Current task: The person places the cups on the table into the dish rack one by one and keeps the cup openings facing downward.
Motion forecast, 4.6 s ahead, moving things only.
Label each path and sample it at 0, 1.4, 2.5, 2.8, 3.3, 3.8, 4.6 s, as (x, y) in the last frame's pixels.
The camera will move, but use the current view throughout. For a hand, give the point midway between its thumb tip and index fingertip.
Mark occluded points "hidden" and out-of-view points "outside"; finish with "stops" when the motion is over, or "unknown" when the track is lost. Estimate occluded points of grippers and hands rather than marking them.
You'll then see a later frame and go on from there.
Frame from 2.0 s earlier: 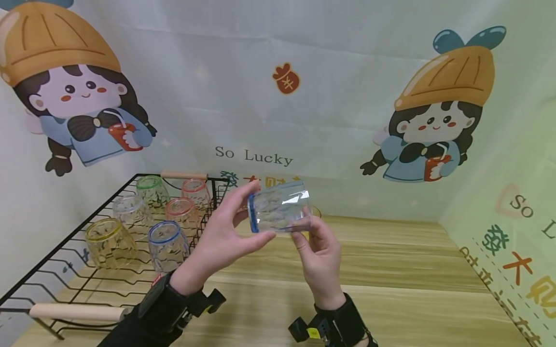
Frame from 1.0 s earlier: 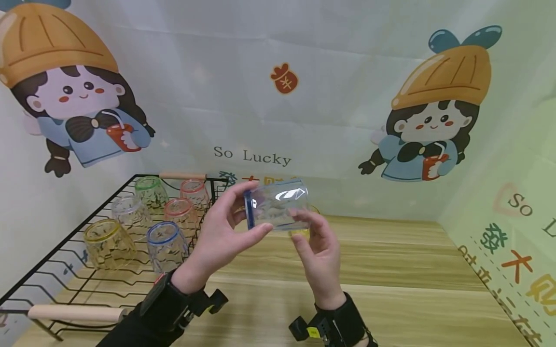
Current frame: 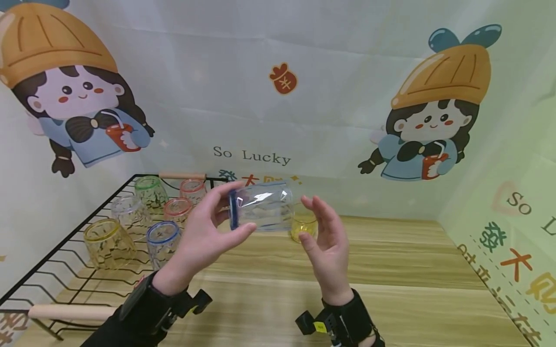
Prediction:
blue glass cup: (261, 207) (230, 207) (208, 212) (204, 213) (187, 219) (174, 223) (149, 229)
left hand: (245, 203) (215, 201) (197, 203) (194, 204) (180, 208) (169, 212) (146, 216)
right hand: (298, 211) (304, 214) (306, 217) (305, 219) (305, 220) (305, 222) (310, 222)

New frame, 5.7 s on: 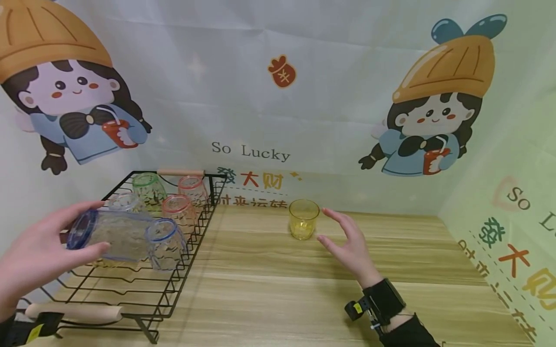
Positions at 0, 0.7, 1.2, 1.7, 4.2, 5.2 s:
blue glass cup: (112, 236) (98, 248) (99, 258) (96, 267) (82, 278) (83, 278)
left hand: (115, 218) (101, 232) (103, 239) (101, 246) (87, 259) (91, 256)
right hand: (312, 220) (309, 221) (308, 220) (308, 218) (301, 212) (299, 211)

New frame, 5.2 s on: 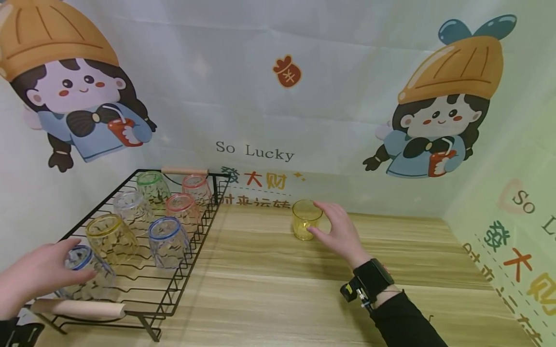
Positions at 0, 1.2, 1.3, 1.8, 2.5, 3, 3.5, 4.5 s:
blue glass cup: (88, 275) (74, 282) stops
left hand: (95, 253) (95, 233) (96, 231) (97, 223) (120, 222) (130, 222) (139, 223) (157, 229)

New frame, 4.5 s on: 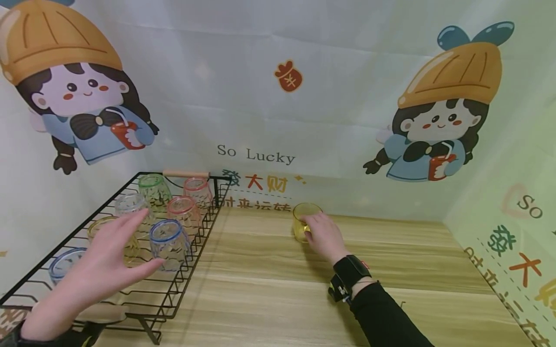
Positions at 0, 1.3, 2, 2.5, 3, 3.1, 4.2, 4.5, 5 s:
yellow glass cup: (306, 222) (308, 224) (309, 222) (307, 216) (308, 210) (307, 209) (303, 203) (296, 203) (291, 205)
left hand: (159, 230) (193, 228) (201, 226) (207, 223) (213, 219) unknown
right hand: (295, 222) (301, 223) (302, 222) (304, 218) (307, 214) (307, 214) (306, 214) (304, 215) (301, 219)

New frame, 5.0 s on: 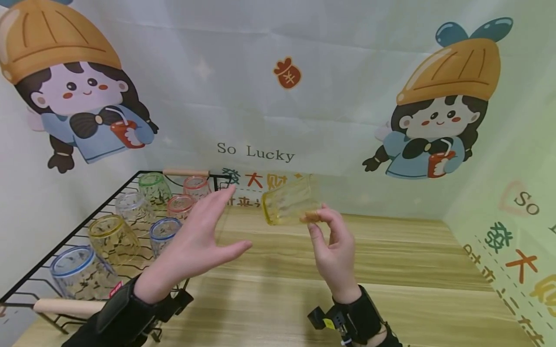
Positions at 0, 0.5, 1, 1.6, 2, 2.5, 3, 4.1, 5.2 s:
yellow glass cup: (290, 202) (282, 206) (277, 209) (274, 212) (275, 213) (276, 213) (275, 212) (256, 210) (235, 212)
left hand: (239, 210) (244, 211) (250, 211) (255, 212) (257, 212) (259, 211) (258, 211) (241, 208) (222, 209)
right hand: (300, 216) (294, 222) (289, 226) (288, 230) (288, 229) (288, 229) (287, 225) (297, 220) (302, 221)

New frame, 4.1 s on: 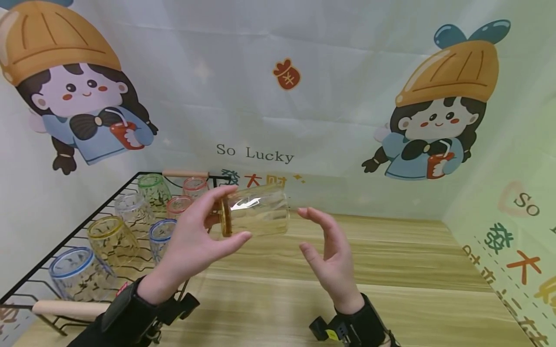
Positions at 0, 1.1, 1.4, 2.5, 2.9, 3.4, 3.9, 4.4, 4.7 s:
yellow glass cup: (255, 211) (235, 214) (229, 215) (207, 222) (197, 229) (184, 235) (173, 242) (164, 247) (156, 254)
left hand: (240, 209) (222, 210) (217, 211) (200, 214) (193, 219) (184, 225) (177, 231) (168, 235) (160, 242)
right hand: (296, 221) (301, 222) (304, 222) (313, 230) (313, 236) (316, 240) (320, 242) (324, 245) (327, 245)

